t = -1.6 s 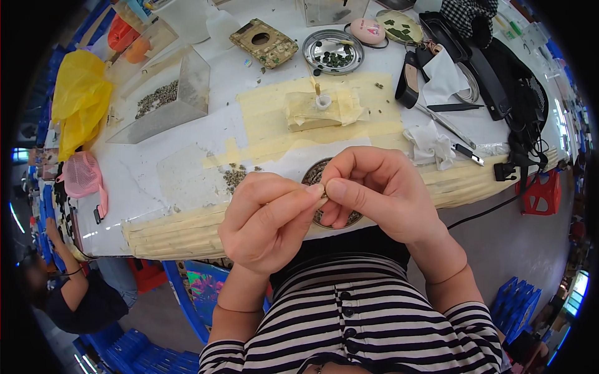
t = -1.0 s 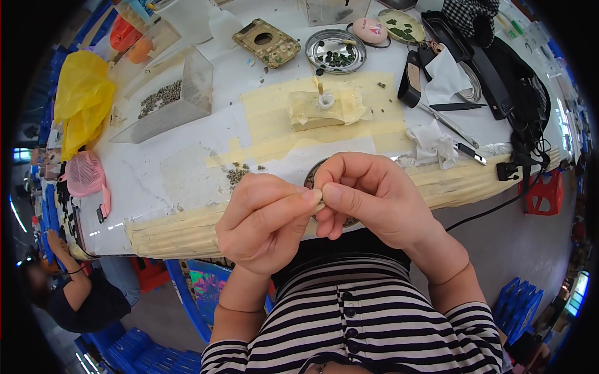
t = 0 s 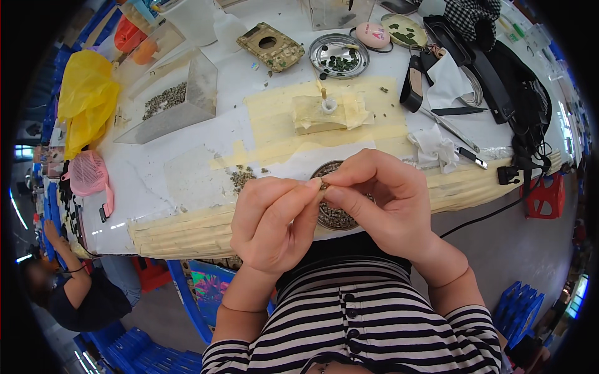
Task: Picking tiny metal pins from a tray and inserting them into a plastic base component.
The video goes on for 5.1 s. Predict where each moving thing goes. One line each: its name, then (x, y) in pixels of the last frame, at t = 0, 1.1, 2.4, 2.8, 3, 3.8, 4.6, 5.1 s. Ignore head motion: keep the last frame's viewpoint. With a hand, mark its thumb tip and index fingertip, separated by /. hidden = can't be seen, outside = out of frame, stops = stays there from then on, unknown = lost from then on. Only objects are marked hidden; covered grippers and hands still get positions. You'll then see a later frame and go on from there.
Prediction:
small olive plastic base component: (324, 185) (328, 190) (325, 186) (326, 189) (324, 187) (325, 172) (326, 177) (321, 174)
left hand: (310, 186)/(313, 182) (315, 195)/(315, 190) (315, 189)/(316, 180) (316, 193)/(316, 180) (315, 190)/(314, 179) (317, 179)/(313, 165) (319, 183)/(315, 170) (318, 178)/(313, 165)
right hand: (331, 194)/(329, 182) (332, 184)/(326, 190) (332, 182)/(329, 182) (332, 185)/(328, 187) (332, 183)/(328, 184) (336, 179)/(335, 170) (335, 184)/(336, 172) (338, 188)/(327, 169)

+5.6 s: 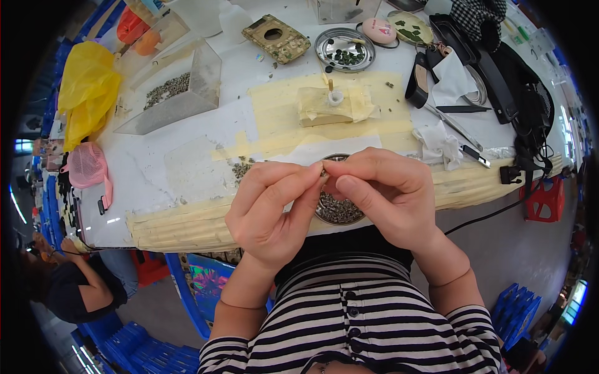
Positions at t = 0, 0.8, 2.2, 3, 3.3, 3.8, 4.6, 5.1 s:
small olive plastic base component: (324, 172) (325, 175) (332, 174) (337, 170) (340, 173) (336, 168) stops
left hand: (315, 176)/(315, 167) (317, 181)/(315, 167) (323, 177)/(321, 164) (327, 176)/(327, 162) stops
right hand: (339, 186)/(327, 165) (339, 186)/(328, 170) (340, 181)/(343, 170) (339, 176)/(345, 165) (345, 171)/(345, 170) (341, 177)/(345, 169) (342, 175)/(346, 170) (343, 173)/(346, 166)

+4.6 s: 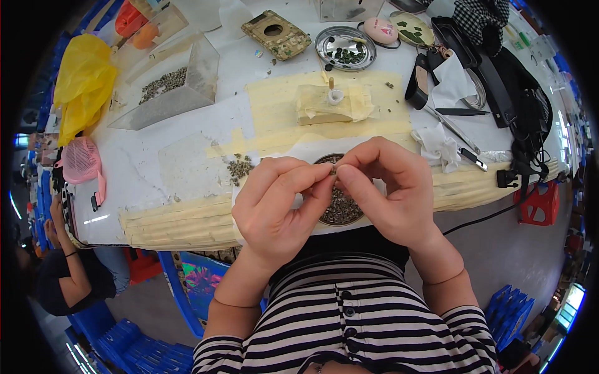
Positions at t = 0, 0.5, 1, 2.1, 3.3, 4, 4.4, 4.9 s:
right hand: (340, 176)/(343, 170) (341, 173)/(344, 166) (341, 174)/(341, 163) stops

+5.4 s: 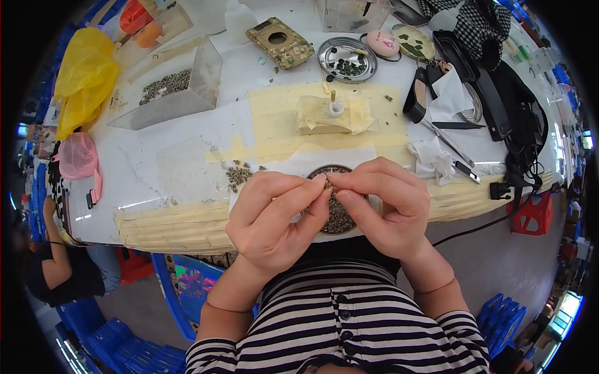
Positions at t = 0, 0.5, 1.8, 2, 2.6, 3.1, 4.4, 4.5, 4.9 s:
small olive plastic base component: (328, 184) (322, 191) (280, 203) (282, 202) (314, 214) (317, 213) (313, 205) stops
left hand: (315, 188)/(320, 177) (317, 200)/(317, 186) (273, 210)/(272, 198) (275, 211)/(274, 199) (307, 225)/(302, 209) (307, 218)/(307, 208) (302, 211)/(302, 203) stops
right hand: (341, 193)/(334, 176) (372, 175)/(368, 158) (358, 205)/(356, 192) (351, 208)/(347, 196) (318, 215)/(320, 212) (322, 213)/(324, 211) (328, 217)/(323, 201) (328, 215)/(319, 199) (327, 217)/(316, 198)

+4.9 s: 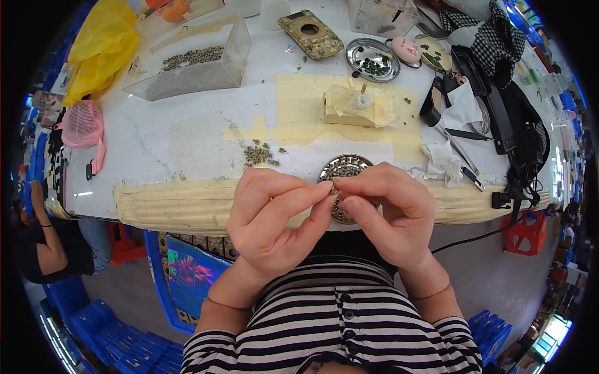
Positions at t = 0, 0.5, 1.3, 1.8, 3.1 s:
left hand: (323, 196)/(325, 186) (321, 193)/(324, 182) (323, 193)/(325, 182) (325, 195)/(329, 182) (278, 154)/(278, 145)
right hand: (345, 203)/(338, 183) (349, 201)/(344, 181) (348, 199)/(344, 179) (348, 199)/(343, 179) (383, 186)/(376, 175)

